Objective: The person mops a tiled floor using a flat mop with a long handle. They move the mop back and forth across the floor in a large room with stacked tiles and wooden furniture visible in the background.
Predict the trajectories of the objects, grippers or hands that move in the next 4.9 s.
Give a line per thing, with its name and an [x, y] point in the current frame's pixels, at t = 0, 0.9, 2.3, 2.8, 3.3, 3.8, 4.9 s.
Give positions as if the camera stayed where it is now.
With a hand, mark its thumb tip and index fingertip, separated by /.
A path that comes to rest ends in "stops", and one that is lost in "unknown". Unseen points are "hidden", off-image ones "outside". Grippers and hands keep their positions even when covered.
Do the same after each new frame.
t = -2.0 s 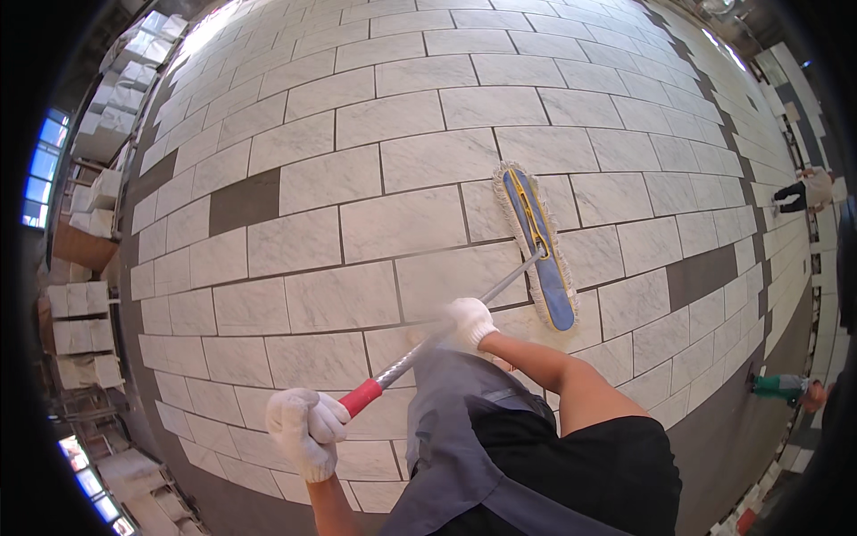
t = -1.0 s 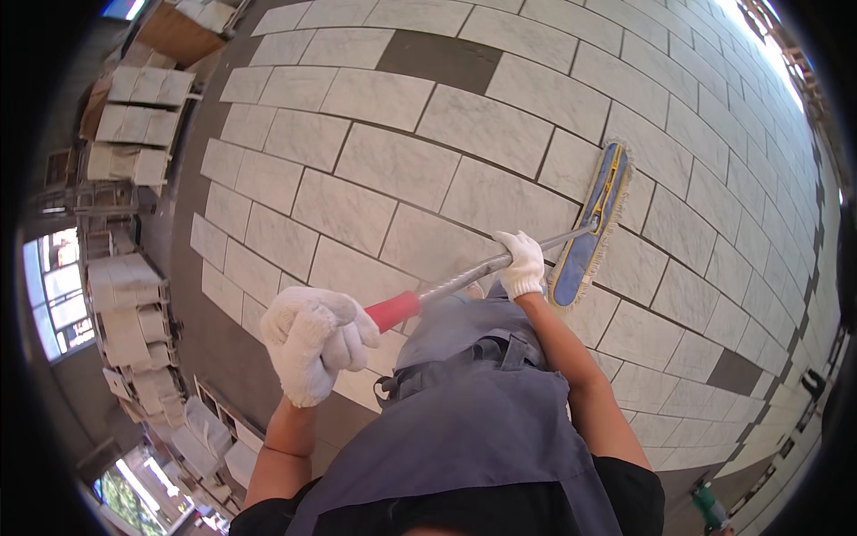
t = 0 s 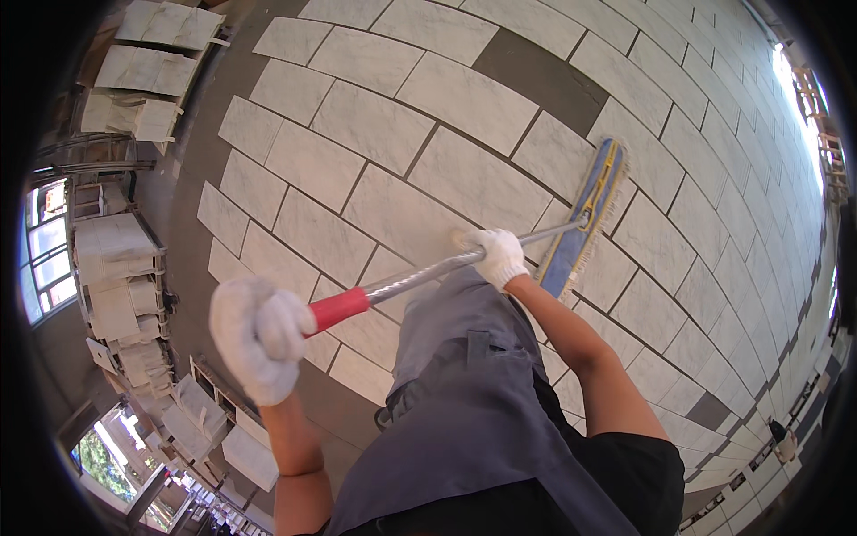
blue flat mop with long metal handle and red grip: [585, 221] [288, 149] [162, 94] [183, 91] [181, 52] [203, 97] [179, 162]
left hand: [246, 310]/[271, 292] [101, 217]/[111, 207] [127, 190]/[131, 184] [153, 239]/[153, 235] [171, 110]/[178, 109] [145, 251]/[158, 257] [197, 256]/[212, 262]
right hand: [477, 254]/[472, 243] [303, 193]/[300, 187] [206, 120]/[202, 123] [217, 161]/[215, 163] [224, 82]/[218, 86] [220, 181]/[222, 184] [233, 213]/[237, 214]

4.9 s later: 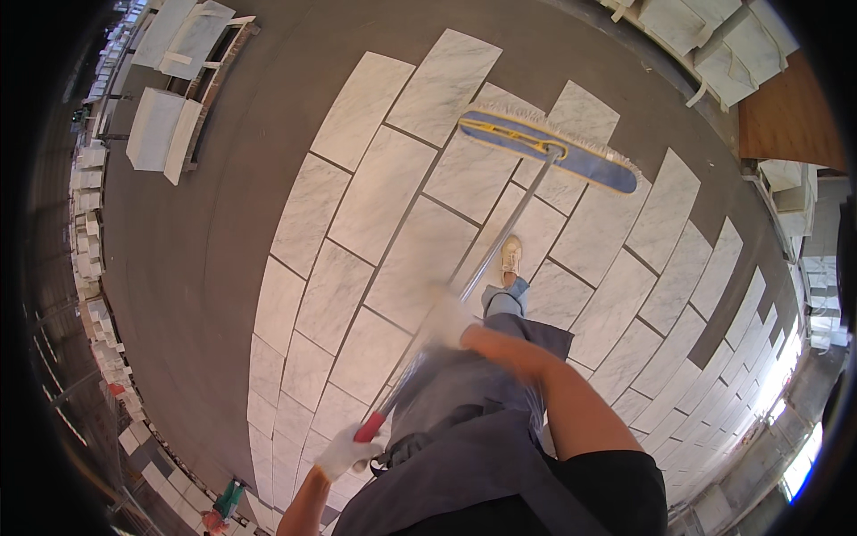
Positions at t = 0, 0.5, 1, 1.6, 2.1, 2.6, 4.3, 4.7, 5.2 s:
blue flat mop with long metal handle and red grip: [553, 151] [444, 109] [393, 64] [261, 223] [237, 372] [347, 275] [348, 401] [433, 313] [450, 412]
left hand: [383, 452]/[378, 442] [397, 446]/[396, 438] [389, 254]/[393, 264] [348, 461]/[357, 455] outside [297, 454]/[290, 443] outside [407, 485]/[415, 476] outside/[385, 529]
right hand: [440, 327]/[439, 325] [412, 310]/[412, 309] [427, 165]/[414, 161] [355, 338]/[356, 339] [324, 428]/[324, 431] [389, 306]/[384, 306] [370, 448]/[369, 448] [475, 308]/[467, 307] [468, 398]/[461, 393]

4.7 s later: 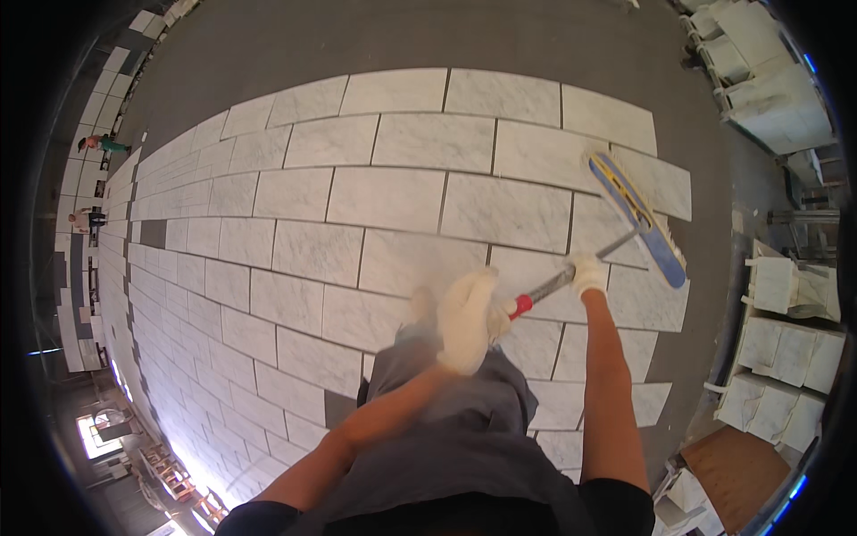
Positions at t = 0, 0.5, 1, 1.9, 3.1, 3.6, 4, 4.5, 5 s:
blue flat mop with long metal handle and red grip: [640, 226] [544, 284] [284, 218] [569, 407] [309, 353] [228, 189] [189, 141] [165, 195] [218, 261]
left hand: [483, 274]/[493, 280] [272, 293]/[287, 291] [83, 344]/[80, 330] [449, 411]/[452, 420] [188, 319]/[202, 326] [145, 185]/[151, 186] [103, 239]/[105, 234] [78, 274]/[76, 269] [159, 261]/[165, 263]
right hand: [571, 270]/[567, 263] [465, 308]/[463, 299] [240, 276]/[236, 273] [530, 403]/[535, 392] [369, 346]/[376, 338] [287, 223]/[288, 214] [197, 202]/[194, 202] [159, 246]/[157, 246] [258, 287]/[260, 277]

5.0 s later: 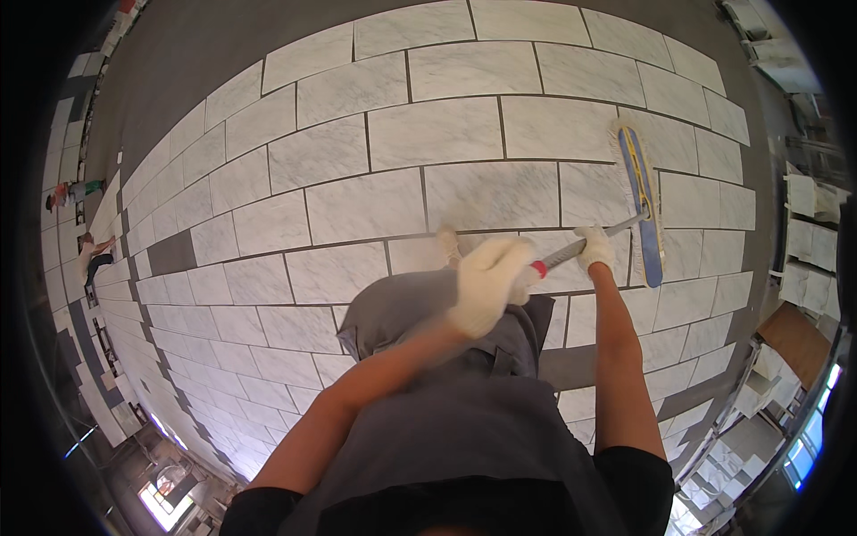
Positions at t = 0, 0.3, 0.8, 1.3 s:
blue flat mop with long metal handle and red grip: [644, 212] [660, 267] [541, 231] [277, 164]
left hand: [517, 244]/[524, 246] [593, 278]/[593, 288] [268, 254]/[287, 257] [82, 349]/[73, 332]
right hand: [579, 244]/[577, 230] [598, 279]/[601, 266] [468, 241]/[465, 232] [229, 230]/[224, 226]

